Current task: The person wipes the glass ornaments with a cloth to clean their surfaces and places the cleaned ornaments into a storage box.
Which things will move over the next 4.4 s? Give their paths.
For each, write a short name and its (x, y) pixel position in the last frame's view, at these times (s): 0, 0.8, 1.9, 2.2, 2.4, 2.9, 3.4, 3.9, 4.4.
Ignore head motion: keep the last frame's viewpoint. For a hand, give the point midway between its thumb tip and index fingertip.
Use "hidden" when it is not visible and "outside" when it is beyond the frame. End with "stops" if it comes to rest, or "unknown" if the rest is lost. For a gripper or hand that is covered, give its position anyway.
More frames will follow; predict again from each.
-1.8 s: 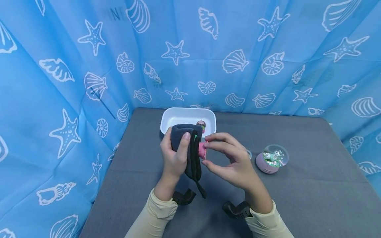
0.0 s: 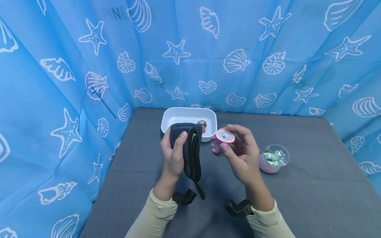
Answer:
dark gray folded cloth: (189, 148) (193, 149) (192, 150) (194, 150) (197, 151) (197, 151) (193, 149) stops
small snow globe with pink base: (221, 142) (217, 145) (212, 146) (211, 147) (210, 148) (209, 148) (206, 145) stops
left hand: (190, 134) (196, 134) (193, 136) (196, 135) (200, 135) (198, 134) (194, 134) stops
right hand: (227, 136) (217, 144) (215, 148) (214, 149) (214, 150) (212, 151) (210, 149) (211, 146) (209, 152)

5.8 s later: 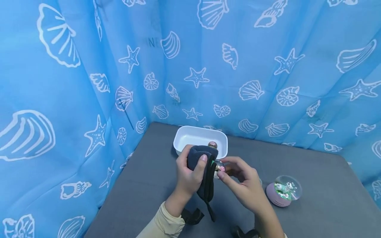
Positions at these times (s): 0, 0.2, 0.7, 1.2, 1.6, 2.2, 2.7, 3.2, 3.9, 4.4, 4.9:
small snow globe with pink base: (218, 168) (216, 168) (215, 168) (217, 169) (216, 170) (217, 170) (217, 169) (219, 170) (217, 169) (220, 165) (223, 162)
right hand: (223, 167) (222, 169) (219, 172) (221, 172) (220, 174) (221, 172) (221, 171) (223, 171) (223, 173) (227, 169) (233, 164)

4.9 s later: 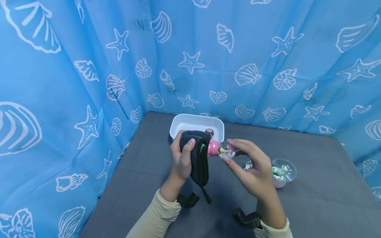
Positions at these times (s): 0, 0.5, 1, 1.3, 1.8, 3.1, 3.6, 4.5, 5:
dark gray folded cloth: (197, 155) (197, 155) (194, 153) (189, 150) (188, 151) (182, 149) stops
small snow globe with pink base: (221, 149) (225, 147) (219, 146) (217, 146) (212, 148) (205, 132) (201, 127) (197, 128) (197, 130)
left hand: (199, 139) (198, 138) (194, 137) (190, 135) (188, 136) (182, 134) stops
right hand: (231, 152) (233, 151) (228, 150) (225, 149) (221, 149) (213, 131) (203, 125) (202, 128) (201, 130)

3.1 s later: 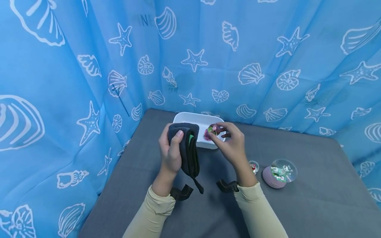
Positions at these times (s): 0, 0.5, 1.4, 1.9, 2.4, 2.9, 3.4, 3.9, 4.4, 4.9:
small snow globe with pink base: (212, 132) (206, 126) (201, 127) (201, 129) stops
right hand: (216, 130) (206, 124) (204, 127) (202, 129) (202, 129) (202, 129) (205, 125) (222, 136) (232, 149) (243, 157)

